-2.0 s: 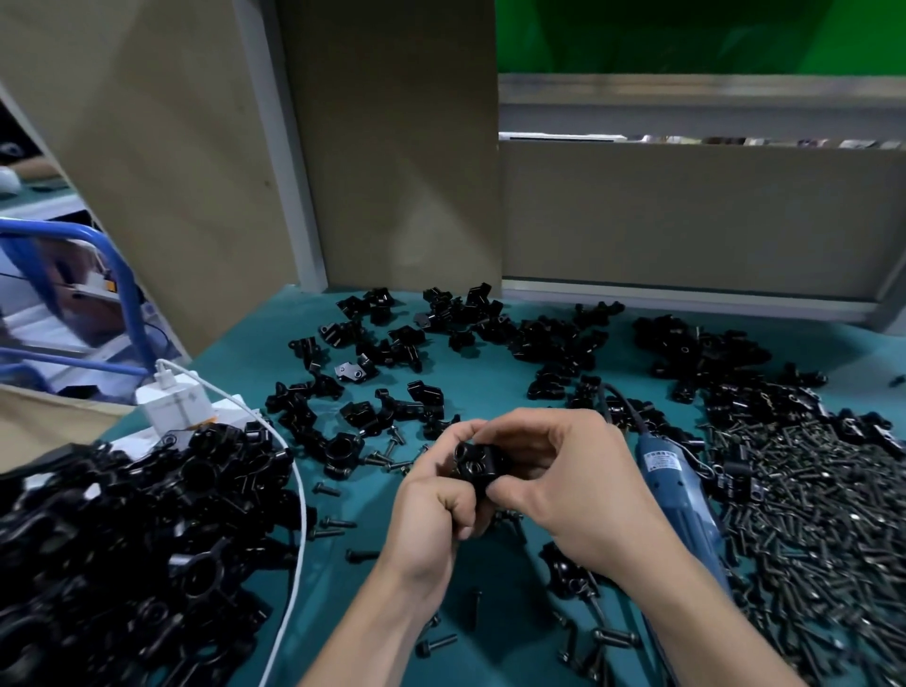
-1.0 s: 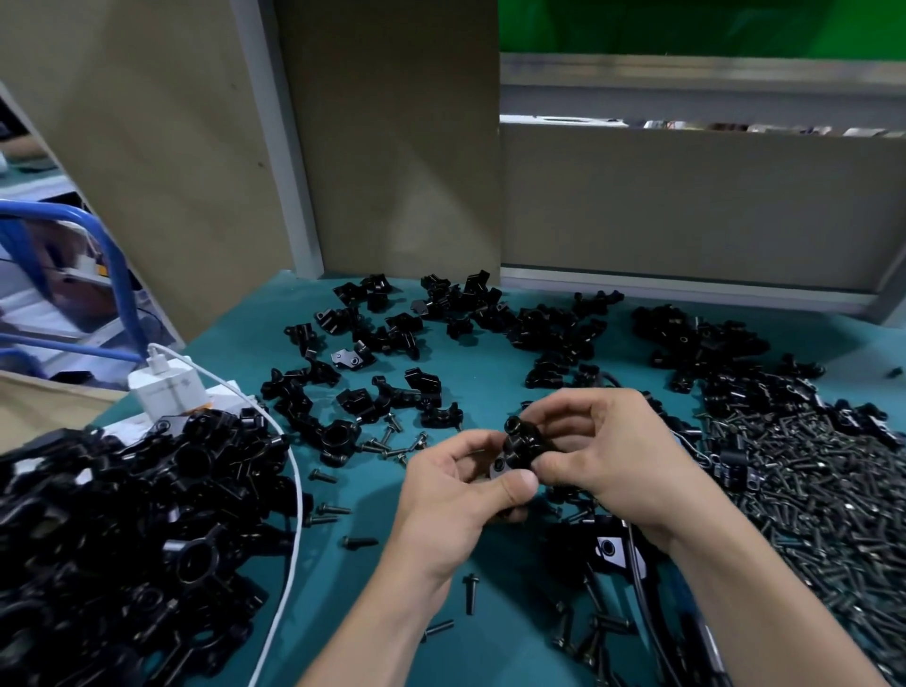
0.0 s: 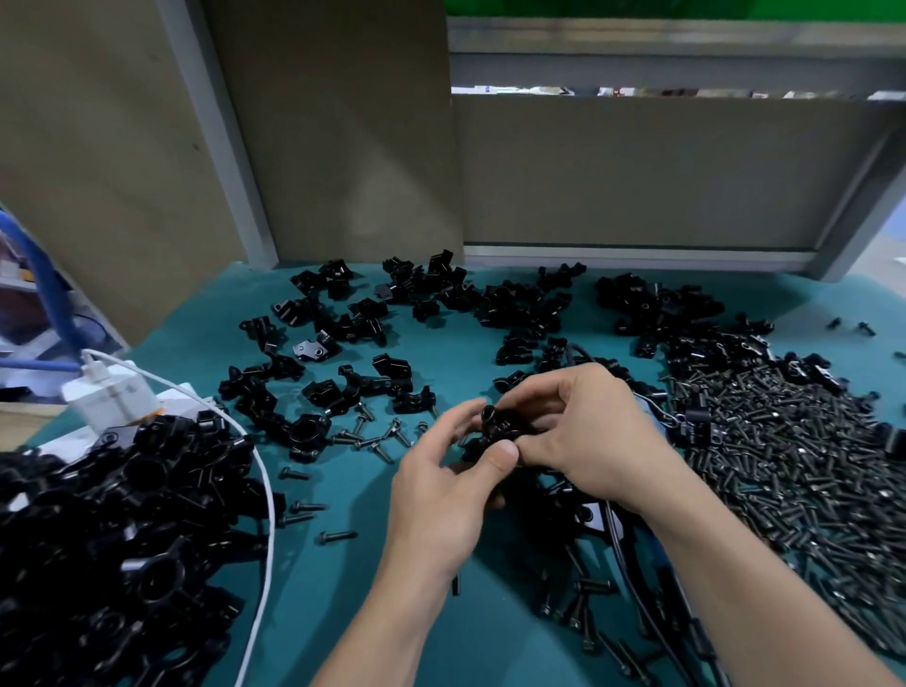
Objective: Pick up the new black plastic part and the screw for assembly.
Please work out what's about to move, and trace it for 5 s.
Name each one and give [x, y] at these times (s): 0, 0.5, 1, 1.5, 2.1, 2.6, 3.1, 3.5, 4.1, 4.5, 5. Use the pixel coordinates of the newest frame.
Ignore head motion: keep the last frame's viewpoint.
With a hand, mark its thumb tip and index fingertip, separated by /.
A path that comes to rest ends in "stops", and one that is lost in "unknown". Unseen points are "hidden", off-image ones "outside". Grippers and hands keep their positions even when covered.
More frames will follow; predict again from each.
black plastic clamp assembly: [494, 431] [487, 424] [424, 418] [433, 419] [484, 429] [475, 434] [470, 434] [466, 436] [467, 433] [463, 434] [468, 440]
dark metal screw: [454, 584] [454, 584] [454, 584] [482, 506] [515, 413] [500, 429] [497, 426] [498, 430] hidden hidden hidden
left hand: [513, 439]/[494, 400] [492, 431]/[496, 416] [414, 402]/[419, 406] [421, 402]/[436, 410] [502, 429]/[494, 402] [508, 434]/[486, 401] [493, 435]/[484, 404] [491, 435]/[483, 402] [488, 436]/[495, 405] [492, 437]/[493, 400] [492, 442]/[493, 406]
right hand: [504, 446]/[494, 411] [496, 446]/[478, 394] [476, 498]/[482, 491] [465, 521]/[477, 525] [518, 415]/[518, 397] [492, 415]/[509, 429] [504, 419]/[504, 439] [500, 418]/[505, 436] [497, 394]/[515, 445] [492, 406]/[504, 438] [498, 406]/[509, 446]

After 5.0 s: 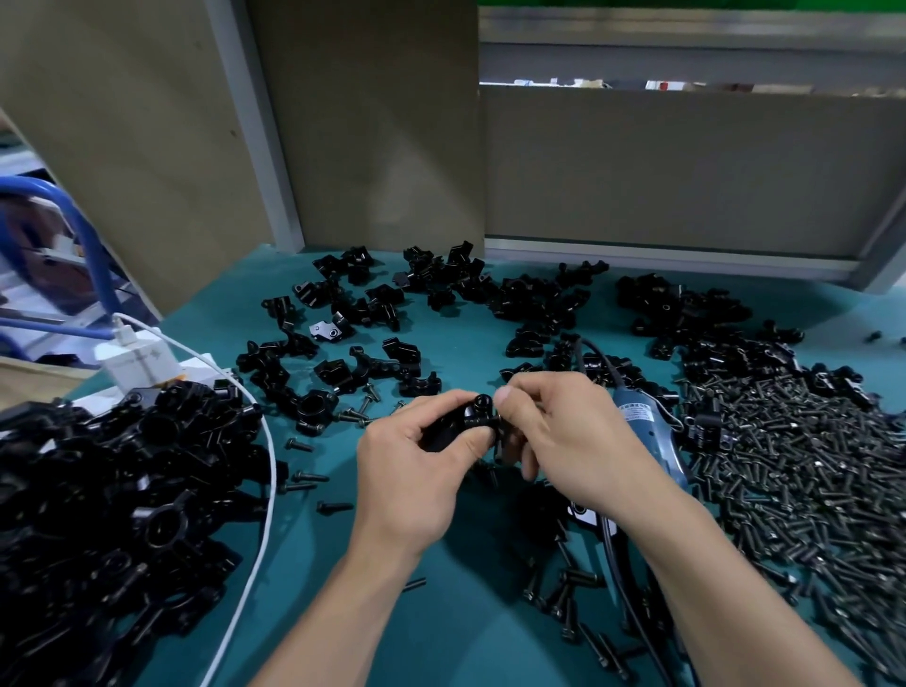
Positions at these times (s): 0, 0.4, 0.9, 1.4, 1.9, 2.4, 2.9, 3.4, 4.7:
black plastic clamp assembly: [463, 422] [436, 401] [399, 407] [411, 408] [467, 419] [472, 423] stops
dark metal screw: [412, 585] [412, 585] [450, 520] [486, 457] [521, 397] [505, 414] [504, 416] [499, 411] [499, 405]
left hand: [489, 427]/[489, 389] [442, 399]/[432, 377] [391, 388]/[399, 394] [427, 402]/[423, 398] [490, 435]/[487, 400] [511, 448]/[496, 406] [504, 449]/[495, 408] [498, 453]/[493, 410] [498, 454]/[495, 410]
right hand: [497, 392]/[504, 431] [456, 444]/[482, 468] [400, 568]/[403, 547] [486, 528]/[462, 519] [528, 399]/[518, 385] [515, 411]/[511, 408] [513, 422]/[510, 424] [507, 416]/[508, 435] [499, 409]/[526, 446]

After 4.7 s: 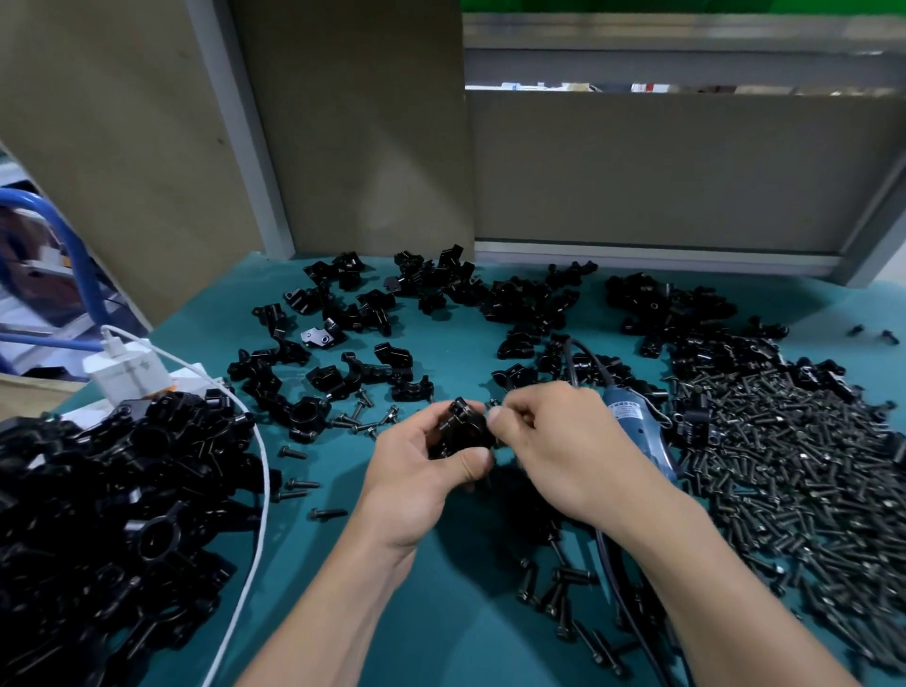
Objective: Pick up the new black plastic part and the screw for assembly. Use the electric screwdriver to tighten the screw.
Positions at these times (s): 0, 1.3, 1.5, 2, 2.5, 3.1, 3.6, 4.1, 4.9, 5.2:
blue electric screwdriver: [648, 453] [648, 453] [648, 453] [648, 453] [653, 484] [678, 351] [665, 343] [656, 329] [655, 336] [657, 336]
black plastic clamp assembly: [463, 429] [470, 437] [467, 437] [458, 432] [460, 440] [459, 440] [468, 448] [463, 451] [459, 453] [464, 461]
left hand: [490, 456]/[486, 413] [502, 470]/[495, 423] [497, 465]/[492, 422] [486, 452]/[481, 417] [490, 451]/[487, 425] [494, 460]/[488, 432] [495, 477]/[496, 453] [494, 476]/[490, 453] [494, 477]/[491, 453] [494, 478]/[495, 465]
right hand: [491, 411]/[518, 447] [500, 418]/[521, 452] [495, 429]/[526, 461] [608, 381]/[632, 422] [618, 456]/[646, 468] [635, 312]/[653, 324] [623, 309]/[641, 319] [605, 306]/[630, 310] [604, 315]/[626, 322] [611, 312]/[627, 315]

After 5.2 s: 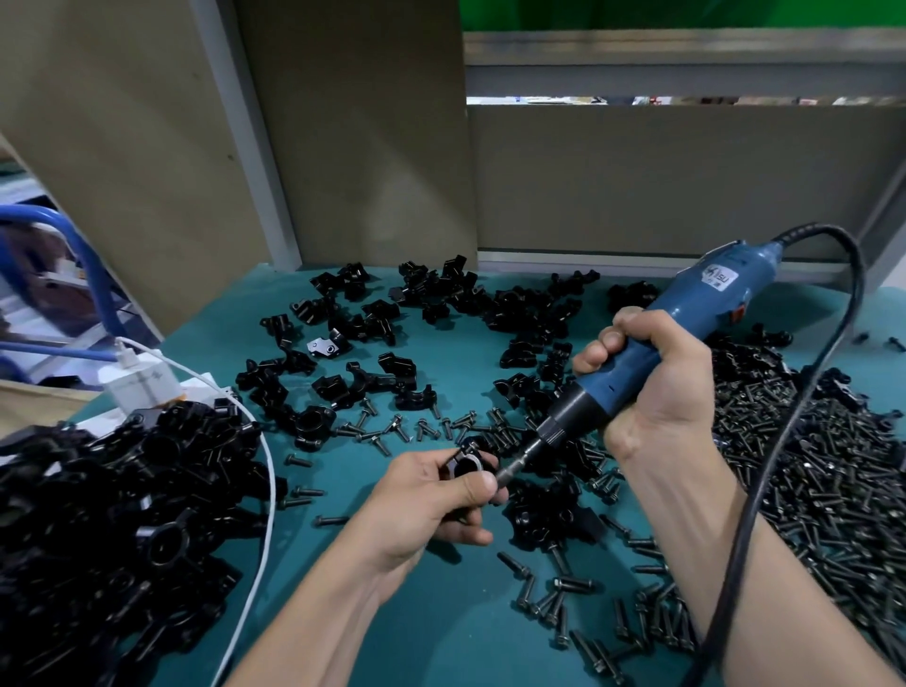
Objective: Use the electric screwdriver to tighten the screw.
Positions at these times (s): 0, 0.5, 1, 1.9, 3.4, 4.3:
blue electric screwdriver: [654, 346] [659, 354] [665, 353] [634, 378] [637, 371] [644, 369]
black plastic clamp assembly: [466, 469] [476, 484] [450, 479] [457, 477] [457, 487] [434, 459]
left hand: [495, 486]/[496, 473] [505, 489]/[505, 499] [470, 478]/[462, 479] [489, 480]/[478, 493] [493, 492]/[468, 511] [421, 417]/[440, 445]
right hand: [609, 322]/[625, 325] [633, 326]/[626, 316] [657, 327]/[640, 315] [625, 341]/[626, 344] [599, 348]/[616, 350] [620, 331]/[628, 329]

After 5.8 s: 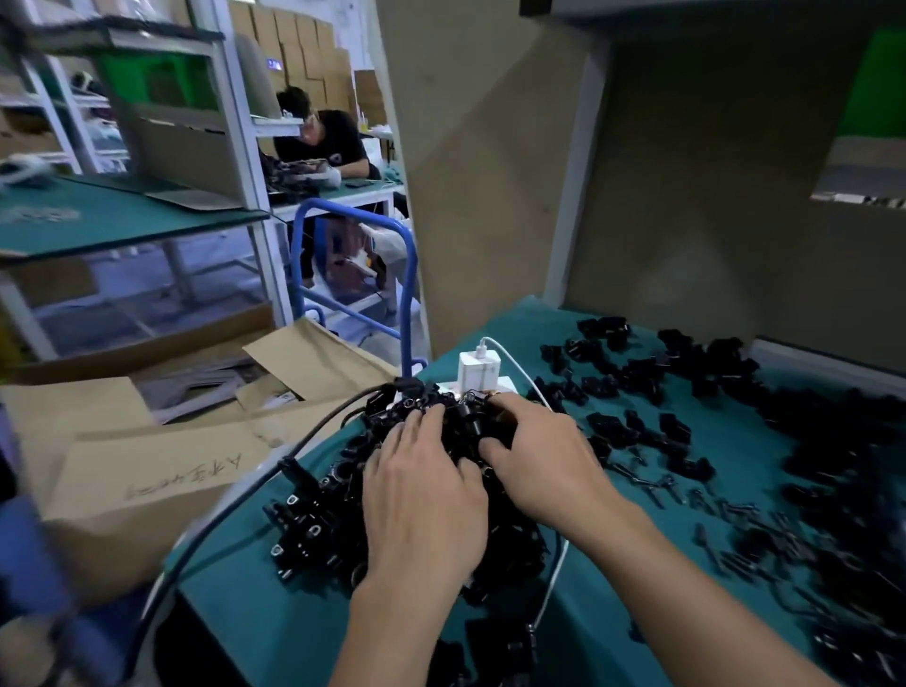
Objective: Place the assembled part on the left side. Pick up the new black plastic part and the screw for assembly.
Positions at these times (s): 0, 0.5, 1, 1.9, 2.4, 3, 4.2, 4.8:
black plastic clamp half: hidden hidden [675, 441] [794, 506] [811, 516] [782, 501] [752, 513] [811, 529]
left hand: [464, 448]/[435, 393] [669, 481]/[645, 404] [677, 499]/[660, 425] [760, 541]/[820, 485] [801, 506]/[816, 492] [767, 486]/[807, 495] [744, 497]/[778, 504] [844, 549]/[848, 543]
right hand: [486, 436]/[479, 406] [675, 469]/[682, 419] [679, 448]/[689, 438] [769, 512]/[767, 497] [800, 530]/[811, 527] [905, 508]/[889, 490] outside [892, 512]/outside

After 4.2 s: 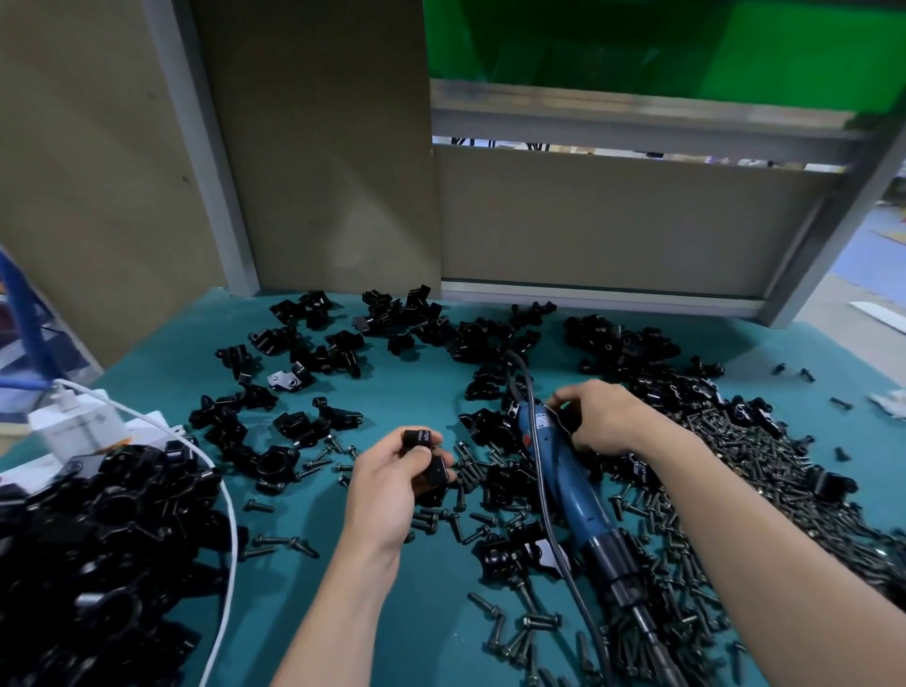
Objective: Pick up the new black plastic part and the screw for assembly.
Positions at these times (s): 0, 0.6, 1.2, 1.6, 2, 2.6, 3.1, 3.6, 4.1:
black plastic clamp half: [425, 465] [453, 467] [444, 468] [442, 474] [436, 479] [464, 463] [453, 457] stops
black plastic clamp half with socket: [569, 415] [524, 409] [475, 450] [467, 447] [455, 463] [481, 449] [471, 439] stops
left hand: [418, 451]/[441, 446] [477, 475]/[480, 467] [470, 452]/[482, 459] [451, 514]/[475, 462] [450, 521]/[496, 450] [498, 465]/[482, 420] [480, 455]/[480, 437] [501, 475]/[473, 429] [495, 468]/[469, 425]
right hand: [572, 428]/[544, 397] [505, 422]/[506, 390] [474, 472]/[445, 437] [458, 470]/[451, 441] [453, 490]/[442, 466] [477, 476]/[466, 433] [462, 470]/[476, 437] [470, 482]/[475, 448] [463, 480]/[475, 447]

